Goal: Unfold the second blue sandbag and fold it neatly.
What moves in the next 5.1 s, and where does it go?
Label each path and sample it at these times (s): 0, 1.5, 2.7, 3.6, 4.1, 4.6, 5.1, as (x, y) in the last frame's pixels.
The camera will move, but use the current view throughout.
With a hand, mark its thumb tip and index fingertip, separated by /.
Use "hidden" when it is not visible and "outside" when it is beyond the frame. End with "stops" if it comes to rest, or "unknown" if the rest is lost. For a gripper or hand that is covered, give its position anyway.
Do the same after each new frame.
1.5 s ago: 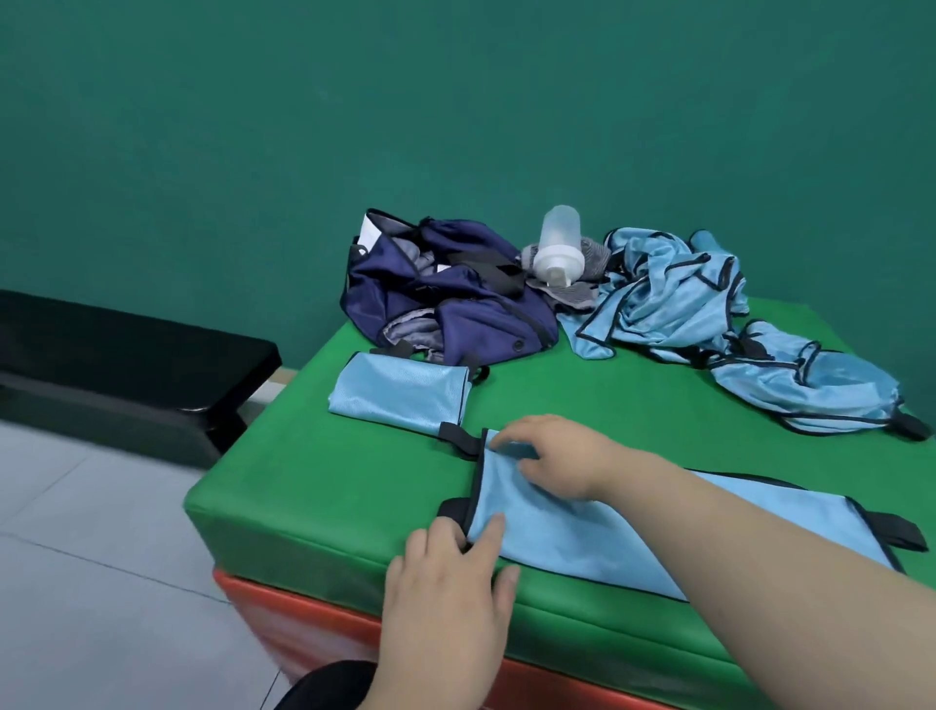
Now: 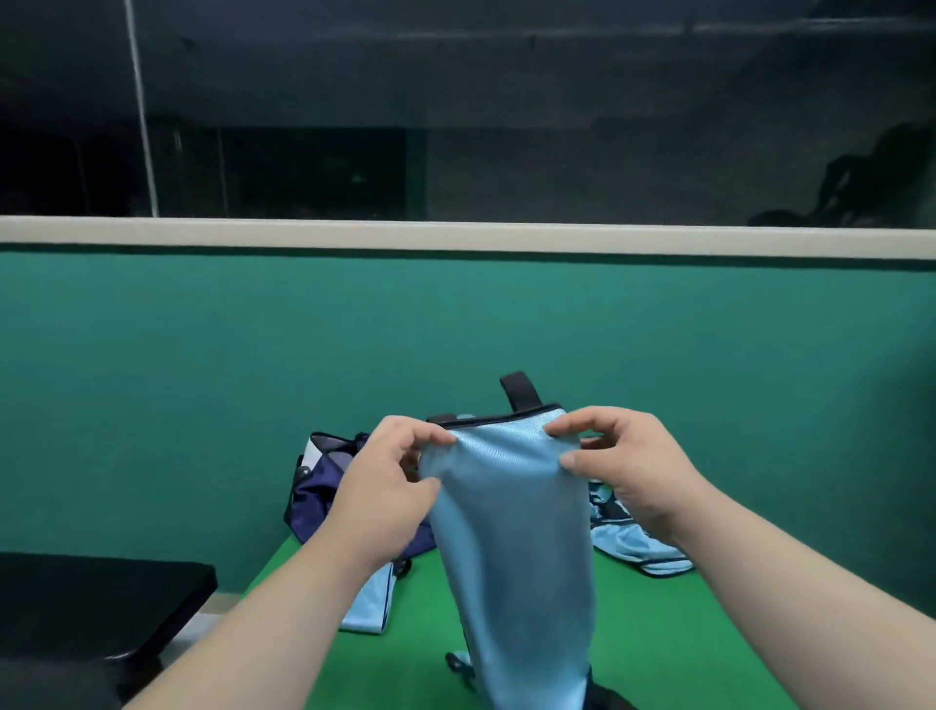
light blue sandbag with black trim: (519, 571) (524, 644) (522, 647) (499, 667) (538, 663) (534, 653) (536, 654)
left hand: (424, 488)/(455, 442) outside/(512, 705) (482, 655)/(491, 633) (404, 608)/(412, 588) (464, 601)/(467, 596) (491, 603)/(494, 600) (494, 609)/(507, 599)
right hand: (557, 465)/(546, 432) outside/(582, 697) (581, 688)/(569, 665) (415, 559)/(416, 554) (546, 562)/(539, 546) (550, 570)/(556, 548) (552, 572)/(549, 551)

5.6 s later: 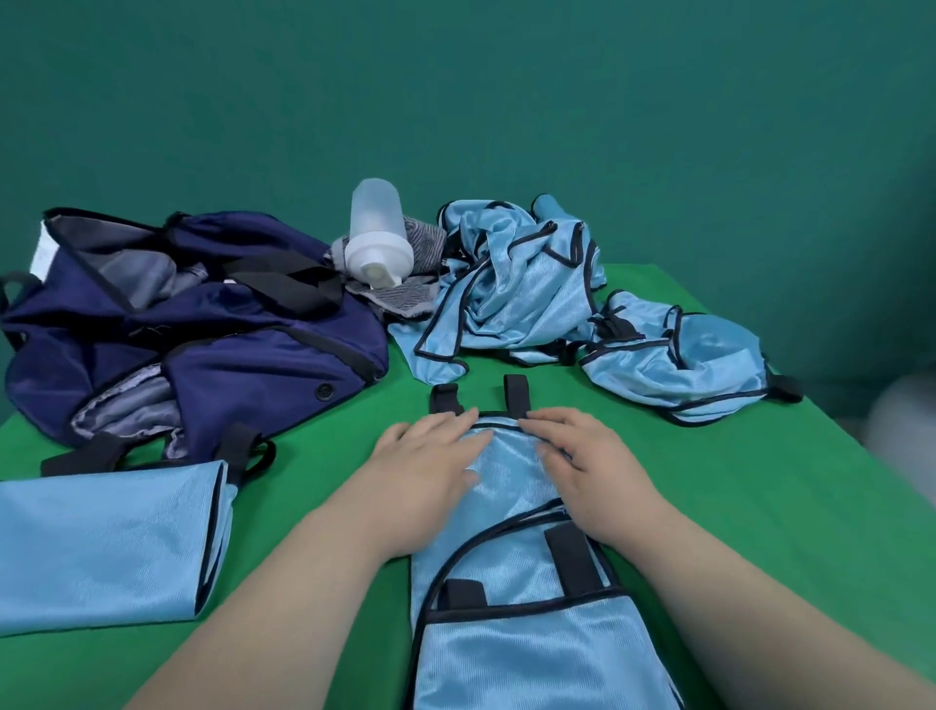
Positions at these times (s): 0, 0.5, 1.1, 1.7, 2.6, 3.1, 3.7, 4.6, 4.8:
light blue sandbag with black trim: (519, 571) (513, 567) (507, 573) (516, 581) (534, 627) (530, 630) (536, 637) (533, 631) (531, 631)
left hand: (477, 460)/(495, 416) (452, 425)/(482, 400) (449, 424)/(472, 402) (438, 417)/(436, 379) (450, 642)/(450, 592) (472, 618)/(437, 598) (473, 611)/(450, 631) (454, 569)/(428, 556) (459, 577)/(442, 554)
right hand: (542, 439)/(515, 421) (549, 429)/(528, 414) (558, 429)/(515, 407) (554, 422)/(532, 394) (636, 618)/(618, 585) (593, 619)/(624, 618) (602, 607)/(644, 617) (602, 581)/(612, 540) (586, 587)/(582, 512)

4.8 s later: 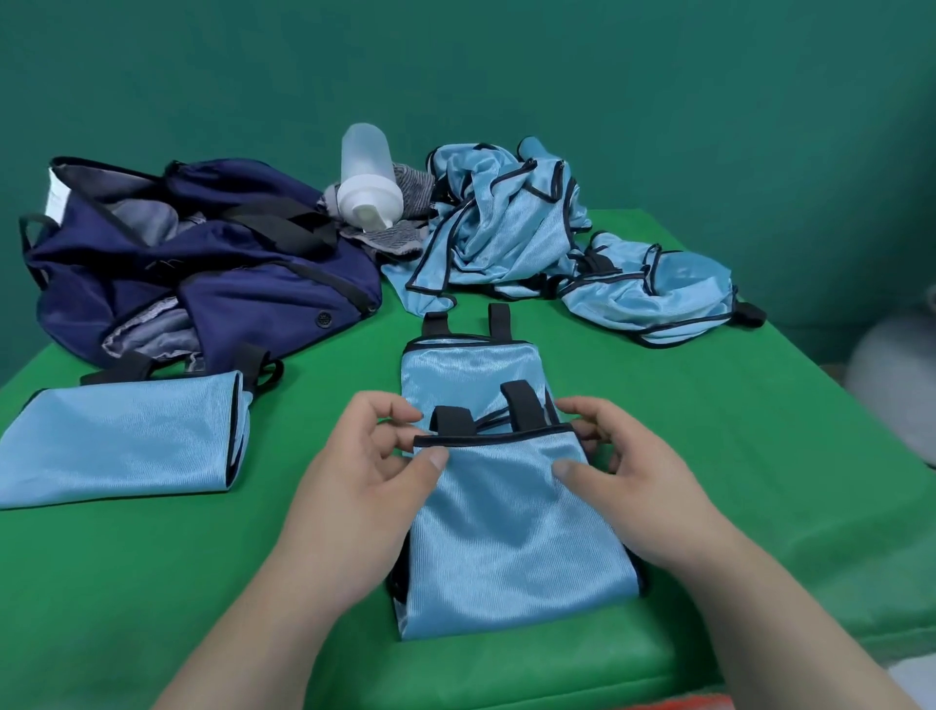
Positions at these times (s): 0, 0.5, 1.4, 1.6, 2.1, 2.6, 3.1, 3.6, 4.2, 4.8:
light blue sandbag with black trim: (500, 490) (499, 492) (500, 466) (498, 439) (486, 431) stops
left hand: (440, 447)/(424, 424) (437, 449)/(427, 418) (417, 375)/(394, 363) (424, 327)/(402, 314) (423, 335)/(417, 329) (465, 373)/(467, 346) (459, 357)/(447, 313) (439, 329)/(440, 293) (444, 337)/(432, 291) (470, 388)/(461, 327)
right hand: (549, 463)/(548, 404) (555, 468)/(537, 417) (551, 393)/(578, 364) (549, 354)/(571, 324) (523, 344)/(535, 312) (502, 376)/(491, 341) (494, 380)/(491, 329) stops

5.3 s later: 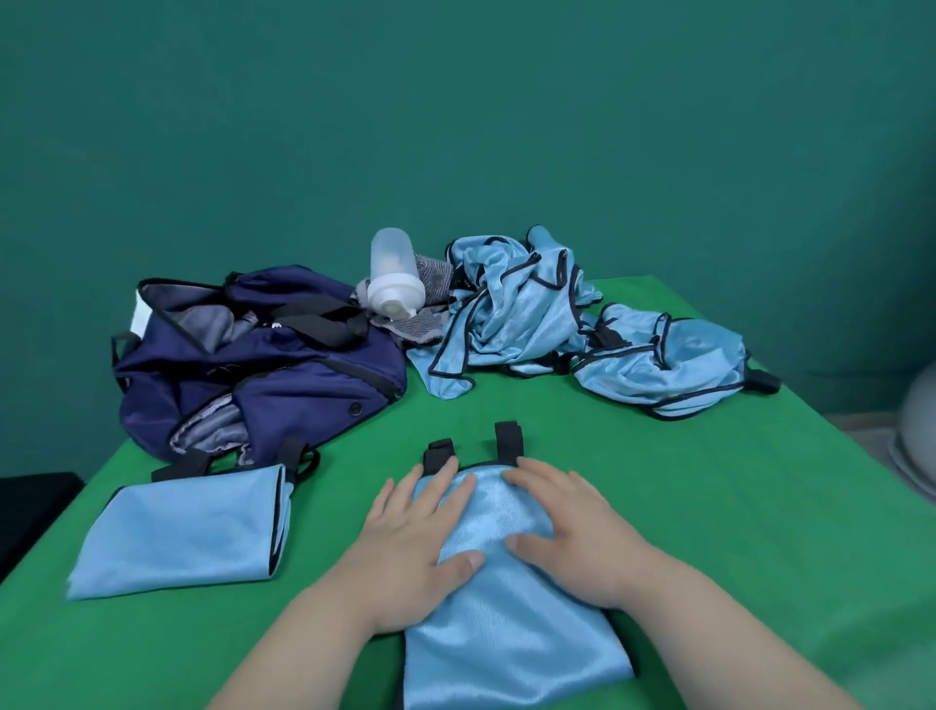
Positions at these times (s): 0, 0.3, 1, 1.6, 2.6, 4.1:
light blue sandbag with black trim: (505, 586) (498, 575) (496, 561) (514, 588) (516, 576) (512, 580)
left hand: (485, 550)/(477, 470) (452, 613)/(458, 549) outside/(484, 667) (448, 627)/(432, 587) (443, 560)/(450, 526) (439, 591)/(442, 517)
right hand: (505, 535)/(499, 463) (542, 580)/(529, 522) (571, 694)/(566, 693) (573, 591)/(584, 596) (557, 524)/(562, 483) (553, 562)/(534, 505)

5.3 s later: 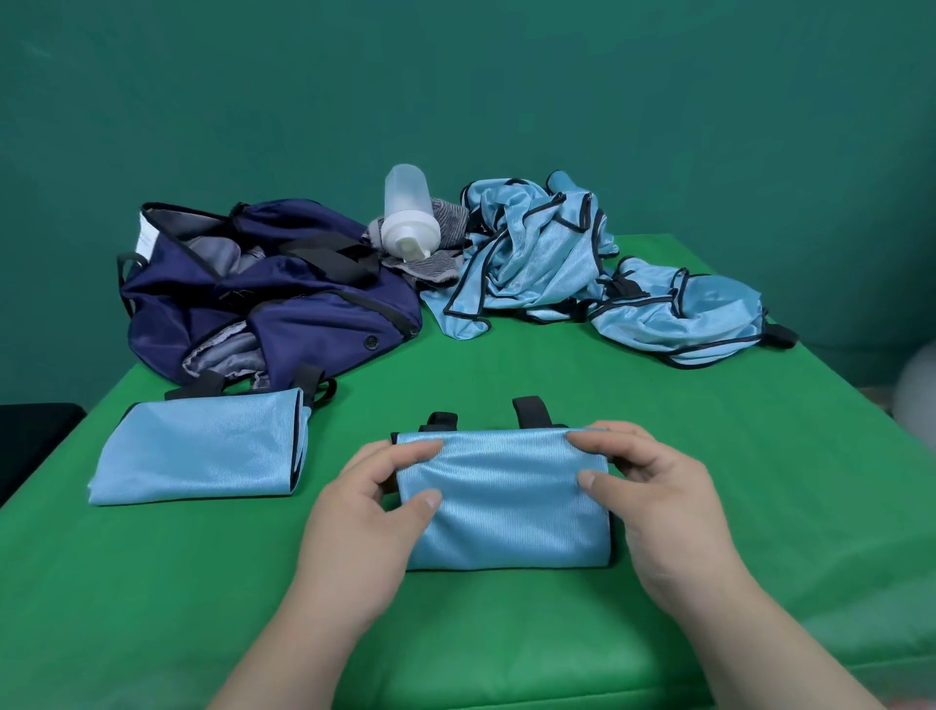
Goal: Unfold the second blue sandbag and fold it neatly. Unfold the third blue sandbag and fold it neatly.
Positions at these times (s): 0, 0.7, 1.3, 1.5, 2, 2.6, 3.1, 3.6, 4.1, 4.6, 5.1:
light blue sandbag with black trim: (506, 498) (276, 453) (227, 425) (232, 436) (205, 427) stops
light blue sandbag with black trim: (680, 312) (680, 312) (680, 312) (680, 312) (680, 312) (680, 312) (665, 328) (615, 396) (534, 446) (540, 453) (539, 468)
left hand: (438, 492)/(444, 441) (185, 447)/(165, 385) (131, 409)/(154, 365) (133, 434)/(173, 388) (291, 434)/(306, 388) (573, 400)/(583, 367) (592, 414)/(608, 396) (608, 465)/(595, 410) (492, 589)/(465, 525) (488, 471)/(498, 448) (465, 479)/(468, 435)
right hand: (571, 478)/(570, 437) (349, 429)/(331, 387) (296, 408)/(270, 369) (293, 424)/(270, 387) (353, 408)/(336, 356) (663, 373)/(650, 334) (693, 361)/(685, 359) (659, 457)/(638, 446) (579, 527)/(558, 518) (551, 502)/(541, 498) (544, 510)/(534, 505)

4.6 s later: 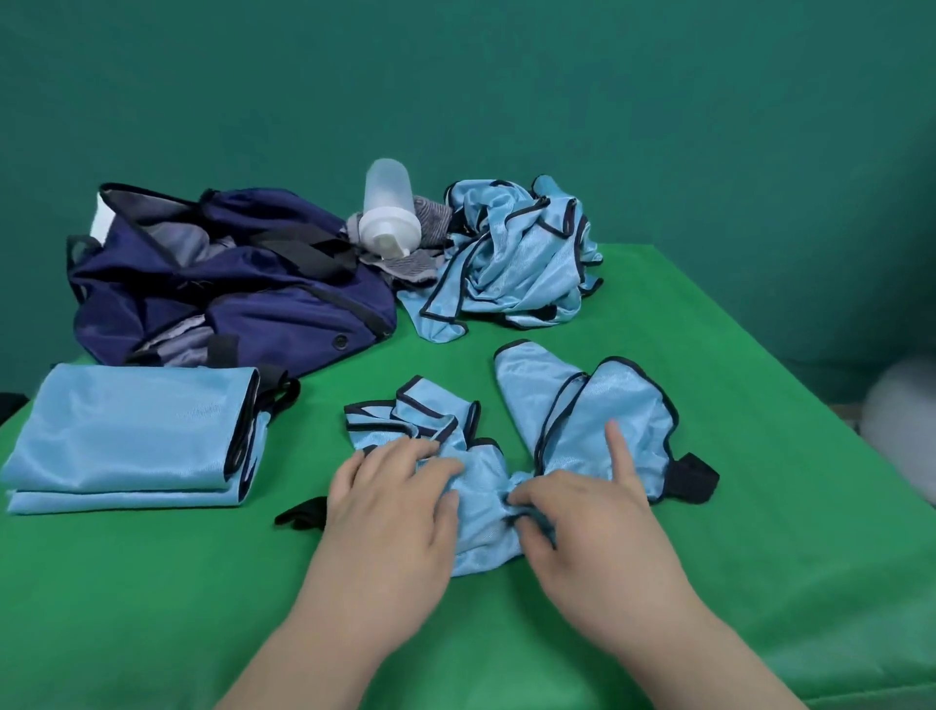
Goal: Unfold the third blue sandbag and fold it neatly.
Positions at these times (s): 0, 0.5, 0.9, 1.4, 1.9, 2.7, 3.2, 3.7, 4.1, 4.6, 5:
light blue sandbag with black trim: (515, 461) (525, 468) (512, 472) (491, 478) (440, 509) (381, 515) (372, 529) (278, 549) (277, 547) (238, 533) hidden
left hand: (452, 485)/(467, 459) (430, 491)/(436, 443) (422, 456)/(408, 432) (374, 473)/(387, 464) (298, 492)/(331, 443) (331, 464)/(332, 416) (290, 447)/(301, 446) (303, 415)/(289, 384) (207, 401)/(192, 414) (192, 367)/(194, 383) outside
right hand: (520, 518)/(509, 513) (510, 527)/(502, 521) (505, 509)/(497, 515) (452, 513)/(444, 517) (373, 405)/(346, 392) (382, 411)/(385, 390) (438, 423)/(419, 419) (327, 410)/(308, 413) (327, 460)/(322, 458) (424, 379)/(436, 385) (622, 302)/(674, 259)

